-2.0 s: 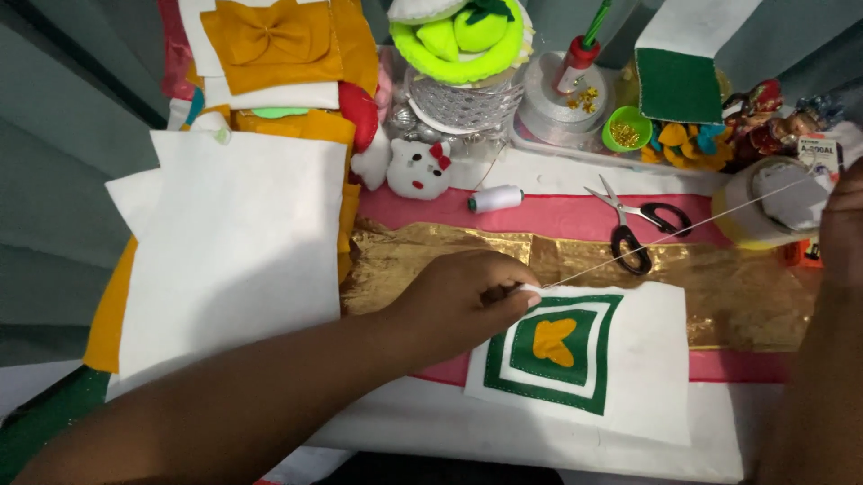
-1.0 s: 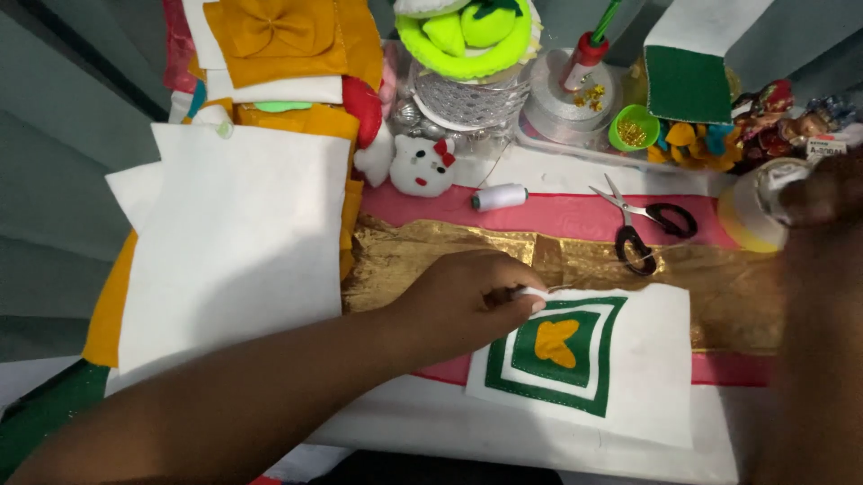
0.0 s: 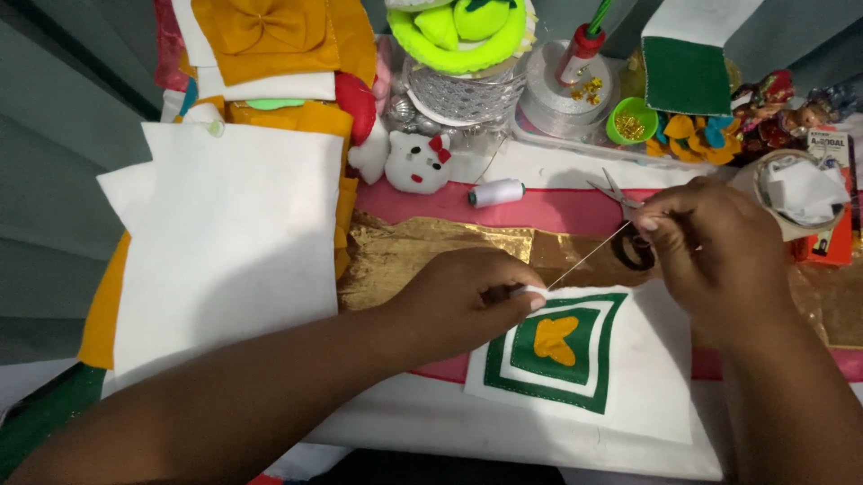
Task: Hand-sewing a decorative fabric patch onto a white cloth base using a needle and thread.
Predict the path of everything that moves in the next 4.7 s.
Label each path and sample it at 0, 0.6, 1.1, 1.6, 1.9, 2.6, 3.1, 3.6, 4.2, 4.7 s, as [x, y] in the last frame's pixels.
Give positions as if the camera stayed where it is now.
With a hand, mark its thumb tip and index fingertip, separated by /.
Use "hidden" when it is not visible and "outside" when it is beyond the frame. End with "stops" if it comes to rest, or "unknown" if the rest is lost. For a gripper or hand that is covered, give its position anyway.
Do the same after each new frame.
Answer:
sewing needle with white thread: [628, 224] [583, 257] [553, 289] [554, 286] [558, 280] [560, 289] [560, 293] [567, 272] [596, 219] [559, 291]
left hand: [537, 296]/[531, 312] [534, 292]/[538, 308] [534, 292]/[530, 311] [535, 293]/[541, 305] stops
right hand: [649, 219]/[648, 213] [609, 252]/[585, 231] [569, 290]/[553, 276] [563, 293]/[560, 282] [563, 277]/[570, 280] [565, 294]/[565, 285] [562, 288]/[594, 301] [574, 273]/[584, 291] [612, 217]/[613, 200] [569, 290]/[559, 284]

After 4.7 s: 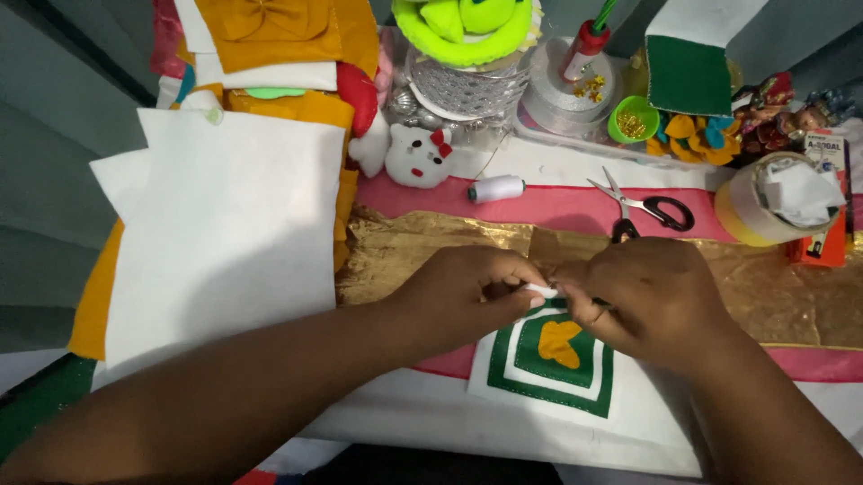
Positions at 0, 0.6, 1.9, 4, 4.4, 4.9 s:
sewing needle with white thread: [558, 287] [559, 292] [555, 296] [712, 214] [704, 189] [628, 236]
left hand: [536, 296]/[544, 300] [540, 302]/[545, 301] [539, 307]/[547, 307] [534, 297]/[529, 312] [533, 288]/[534, 302] [525, 271]/[525, 287]
right hand: [569, 286]/[559, 281] [561, 293]/[569, 291] [565, 295]/[555, 293] outside outside [662, 239]/[640, 240]

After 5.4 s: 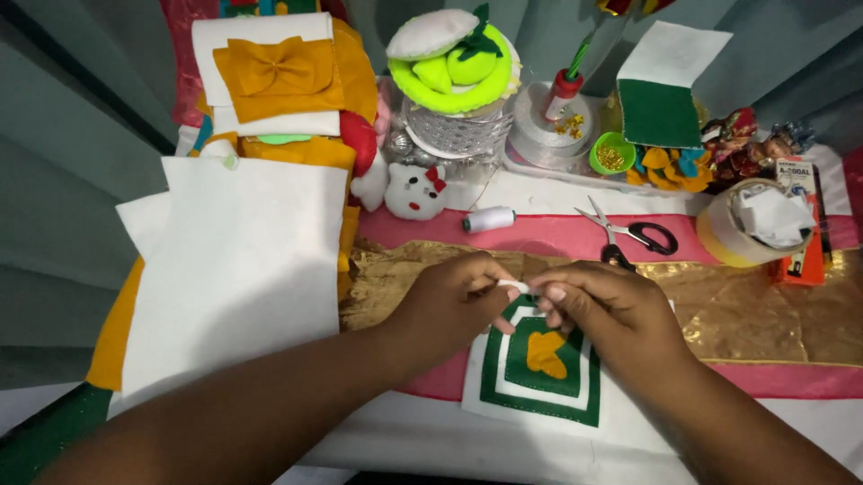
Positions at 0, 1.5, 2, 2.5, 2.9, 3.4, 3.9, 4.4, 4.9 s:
left hand: [515, 291]/[511, 299] [509, 294]/[520, 298] [511, 292]/[522, 295] [512, 296]/[521, 300] [512, 295]/[521, 300] [515, 300]/[512, 301] [515, 301]/[515, 299] [516, 300]/[523, 307] [523, 314]/[527, 323]
right hand: [553, 291]/[531, 280] [531, 315]/[516, 325] [528, 313]/[518, 327] [530, 314]/[520, 327] [529, 313]/[519, 326] [526, 309]/[523, 330] [530, 302]/[530, 322] [526, 346]/[545, 285] [536, 314]/[532, 294]

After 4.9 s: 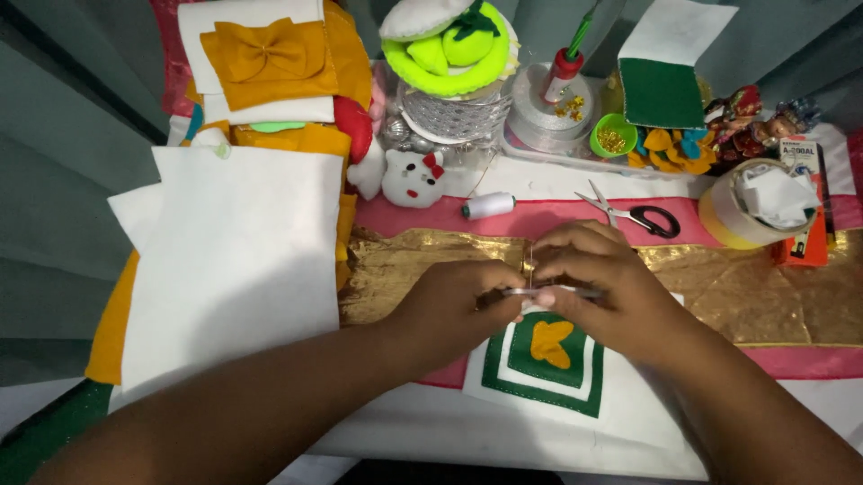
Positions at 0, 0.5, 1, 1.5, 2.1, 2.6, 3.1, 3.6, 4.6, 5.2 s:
white felt cloth with green and yellow patch: [576, 358] [572, 362] [573, 355] [571, 354] [569, 344] [571, 336] [572, 355] [573, 365] [576, 371] [578, 377]
sewing needle with white thread: [530, 268] [535, 267] [687, 234] [670, 266] [523, 339] [518, 332] [547, 282] [550, 278] [651, 169] [670, 166]
left hand: [522, 302]/[527, 310] [520, 304]/[528, 306] [519, 293]/[523, 302] [518, 291]/[521, 300] [518, 288]/[516, 297] [514, 288]/[519, 289] [519, 295]/[521, 303] [528, 310]/[530, 314] [529, 317]/[533, 315] [529, 324]/[538, 319]
right hand: [536, 301]/[531, 281] [565, 295]/[563, 303] [753, 232]/[726, 257] [654, 311]/[640, 246] [518, 449]/[514, 398] [481, 454]/[471, 445] [559, 283]/[551, 273] [556, 257]/[561, 259] [720, 145]/[727, 154] [750, 135]/[759, 142]

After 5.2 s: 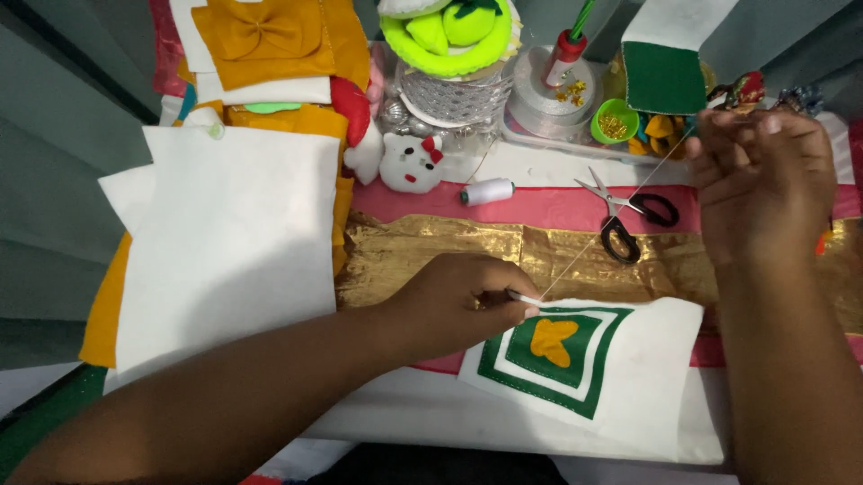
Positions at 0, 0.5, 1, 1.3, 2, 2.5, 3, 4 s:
white felt cloth with green and yellow patch: [578, 362] [578, 361] [576, 362] [576, 358] [568, 341] stops
sewing needle with white thread: [674, 151] [690, 151] [709, 156] [708, 154] [528, 262] stops
left hand: [530, 309]/[539, 304] [529, 311]/[539, 305] [529, 309]/[536, 307] [526, 296]/[534, 295] [509, 261]/[516, 258] [506, 263]/[515, 259] [506, 264]/[519, 260] [502, 264]/[522, 262]
right hand: [757, 119]/[766, 126] [790, 111]/[787, 119] [850, 115]/[833, 111] [860, 123]/[819, 118] [546, 271]/[533, 259] [537, 281]/[532, 281] [537, 279]/[534, 282] [540, 274]/[531, 274]

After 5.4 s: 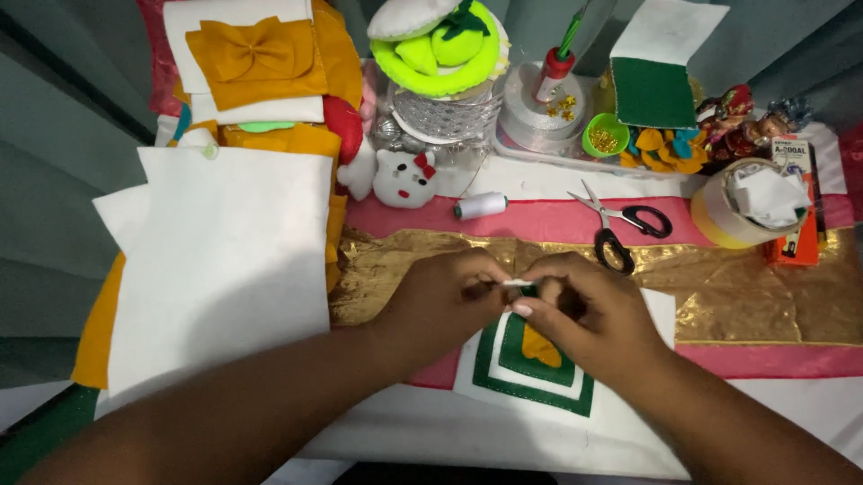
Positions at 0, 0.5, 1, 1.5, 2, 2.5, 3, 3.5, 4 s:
sewing needle with white thread: [519, 291] [520, 279] [533, 280] [531, 285] [613, 247] [680, 204] [693, 213] [674, 226] [523, 297]
right hand: [518, 310]/[527, 278] [519, 325]/[533, 265] [539, 270]/[542, 271] [532, 291]/[529, 284] [626, 237]/[629, 239] outside outside outside/[862, 171] [536, 307]/[528, 299]

